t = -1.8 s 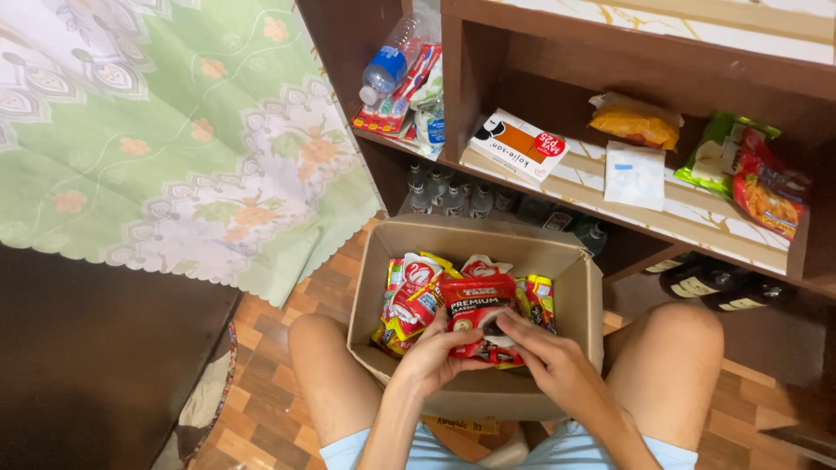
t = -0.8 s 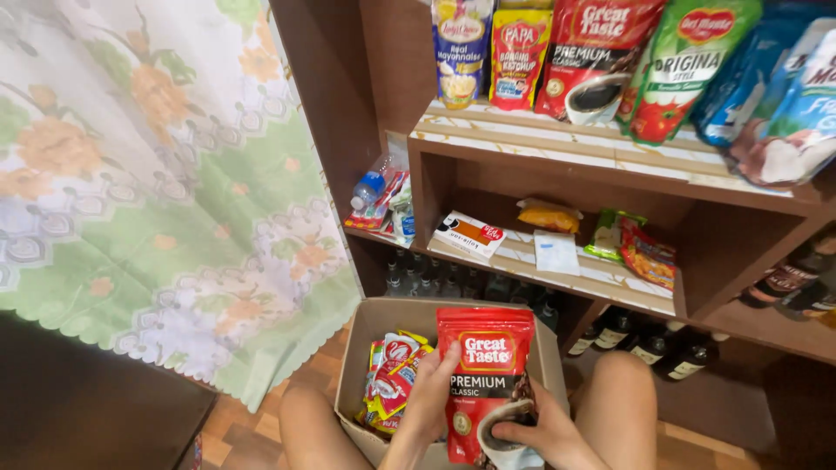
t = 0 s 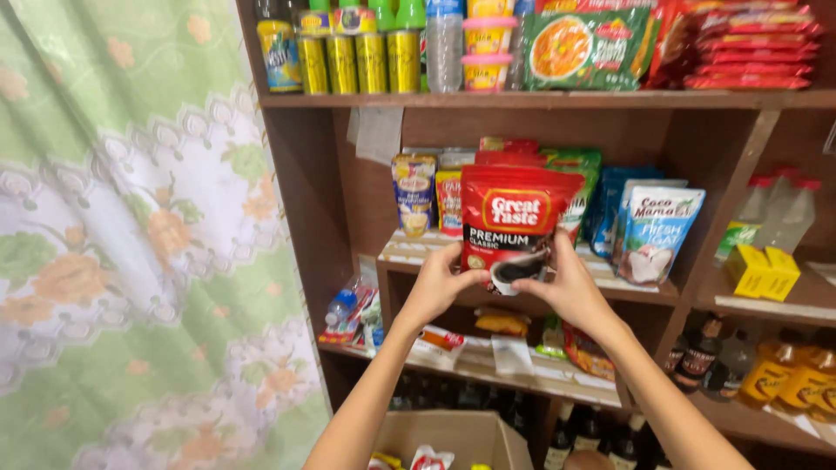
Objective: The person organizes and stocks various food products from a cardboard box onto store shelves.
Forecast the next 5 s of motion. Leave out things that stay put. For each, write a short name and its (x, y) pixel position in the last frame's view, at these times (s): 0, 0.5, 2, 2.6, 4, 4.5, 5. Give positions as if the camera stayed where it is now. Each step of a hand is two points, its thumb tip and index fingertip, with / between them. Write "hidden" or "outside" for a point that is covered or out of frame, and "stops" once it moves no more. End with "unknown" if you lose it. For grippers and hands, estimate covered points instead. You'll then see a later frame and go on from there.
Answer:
red Great Taste coffee pouch: (512, 225) (500, 199) (505, 201) (505, 202) hidden hidden hidden
left hand: (487, 276)/(486, 256) (490, 257)/(488, 219) (489, 249)/(469, 218) (478, 248)/(462, 225) outside outside outside
right hand: (513, 286)/(534, 232) (509, 259)/(524, 199) (508, 256)/(524, 226) (510, 259)/(514, 246) outside outside outside

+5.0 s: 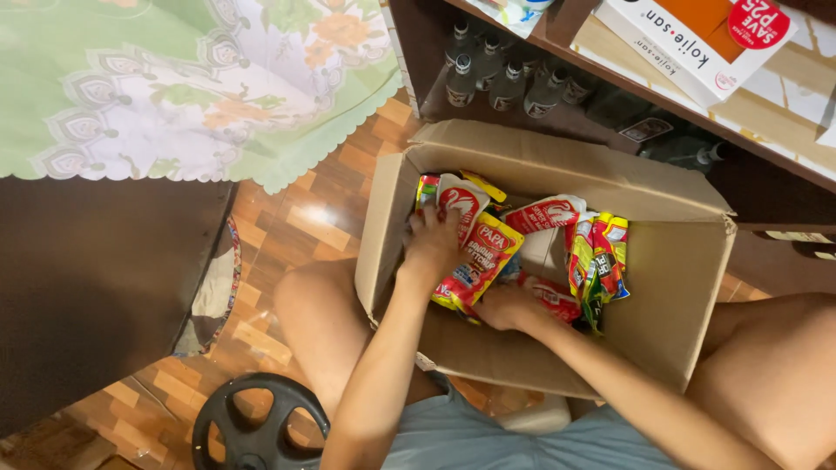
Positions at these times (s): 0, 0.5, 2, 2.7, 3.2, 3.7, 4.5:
Best Foods mayonnaise pouch: hidden hidden (604, 263) (601, 328) (588, 319) (629, 373) (607, 364)
red and yellow Papa banana ketchup pouch: (478, 261) (447, 270) stops
red and white Silver Swan pouch: (458, 211) (512, 236) (587, 310) stops
left hand: (468, 261)/(452, 209) (543, 292)/(555, 264) (503, 304)/(513, 290) (635, 405)/(612, 334) (585, 407)/(582, 332) (709, 422)/(633, 324) (612, 359)/(595, 288)
right hand: (468, 297)/(479, 283) (498, 284)/(499, 259) (652, 250)/(631, 247) (667, 301)/(598, 283) (650, 305)/(629, 263) (654, 358)/(612, 292) (633, 329)/(604, 278)

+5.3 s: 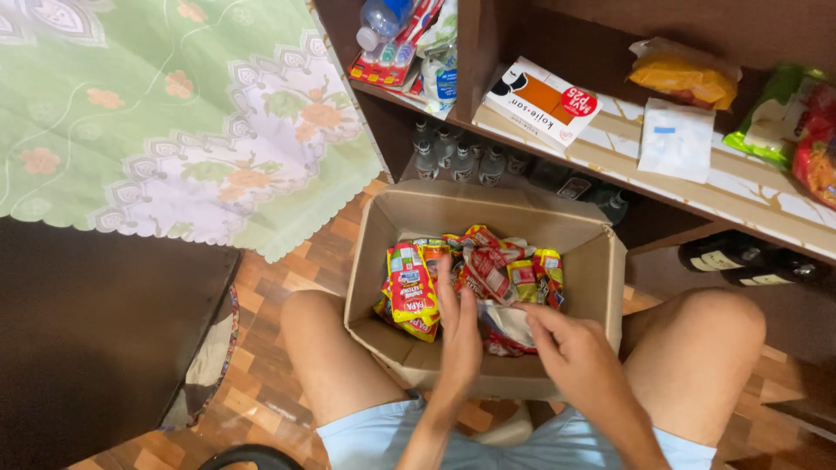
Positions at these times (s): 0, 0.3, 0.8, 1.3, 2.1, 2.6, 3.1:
Best Foods mayonnaise pouch: (509, 324) (532, 357) (533, 374) (527, 373) (542, 303) (539, 315) (536, 346)
left hand: (485, 293)/(509, 289) (512, 369)/(513, 357) (509, 411)/(504, 389) (510, 415)/(504, 400) (535, 379)/(542, 362) (546, 329)/(506, 261) (504, 320)/(473, 269)
right hand: (529, 328)/(524, 311) (556, 356)/(555, 343) (555, 387)/(561, 371) (565, 409)/(556, 393) (544, 355)/(545, 333) unknown

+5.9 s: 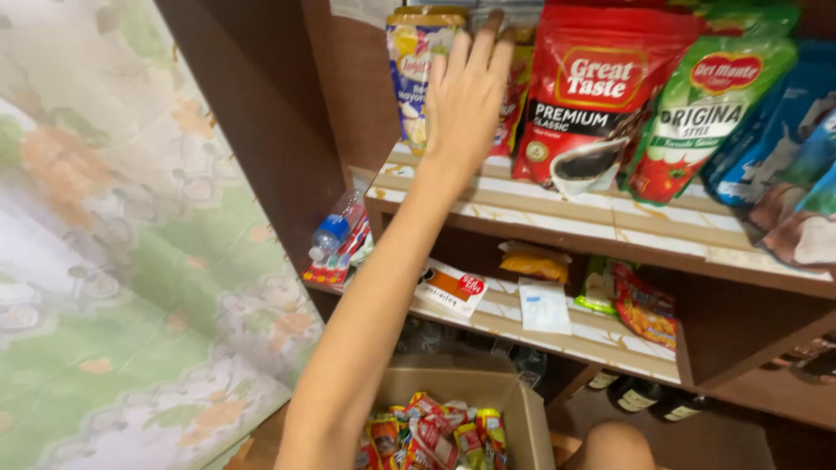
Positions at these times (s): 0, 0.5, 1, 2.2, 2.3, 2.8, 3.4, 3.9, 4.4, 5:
Best Foods mayonnaise pouch: hidden hidden (577, 430) (504, 150) (507, 144) (501, 133) (504, 128) (507, 126) hidden hidden
red and yellow Papa banana ketchup pouch: (512, 102) (515, 139) (621, 145) (612, 158) (612, 158) (612, 158) (612, 158) (612, 158) hidden hidden
left hand: (492, 76)/(502, 43) (497, 84)/(509, 57) (621, 130)/(642, 61) (501, 137)/(486, 130) (501, 136)/(487, 133) (490, 130)/(478, 123) (488, 129)/(475, 112) (485, 132)/(481, 122) (456, 309)/(455, 298) (375, 439)/(372, 404)

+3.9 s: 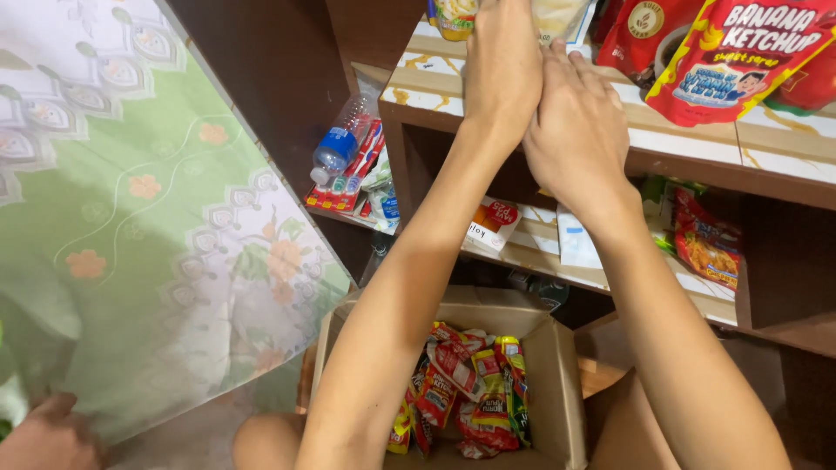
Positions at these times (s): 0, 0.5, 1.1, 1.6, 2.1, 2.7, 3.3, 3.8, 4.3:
red and yellow Papa banana ketchup pouch: (400, 423) (400, 423) (400, 423) (301, 393) (322, 387) (333, 386) (329, 405) (359, 415) (379, 431)
left hand: (527, 27)/(523, 12) (480, 261)/(479, 248) (385, 368)/(381, 335) (396, 383)/(395, 367) (411, 364)/(399, 329) (414, 396)/(412, 374) (438, 419)/(441, 369) (445, 411)/(444, 385) (470, 450)/(455, 405)
right hand: (530, 94)/(548, 46) (495, 258)/(493, 252) (394, 429)/(385, 375) (451, 428)/(418, 401) (461, 451)/(440, 415) (461, 408)/(469, 392) (463, 377)/(459, 365) (484, 372)/(467, 362) (502, 388)/(501, 353)

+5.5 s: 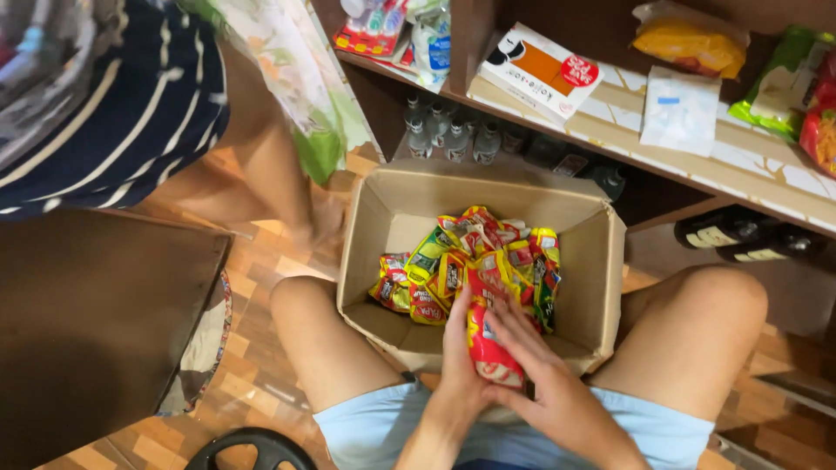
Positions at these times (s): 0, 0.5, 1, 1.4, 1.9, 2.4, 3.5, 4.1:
red and yellow Papa banana ketchup pouch: (492, 329) (516, 332) (522, 351) (521, 327) (523, 330) (521, 338) (571, 302) (553, 336)
left hand: (469, 293)/(500, 288) (500, 328)/(478, 285) (501, 340)/(518, 329) (504, 325)/(502, 319) (510, 356)/(506, 342) (507, 355)/(499, 344) (580, 394)/(574, 381) (578, 332)/(528, 257)
right hand: (489, 386)/(489, 311) (545, 348)/(528, 322) (530, 361)/(527, 339) (537, 328)/(530, 311) (549, 344)/(545, 329) (542, 350)/(539, 333) (613, 279)/(547, 272) (603, 319)/(547, 297)

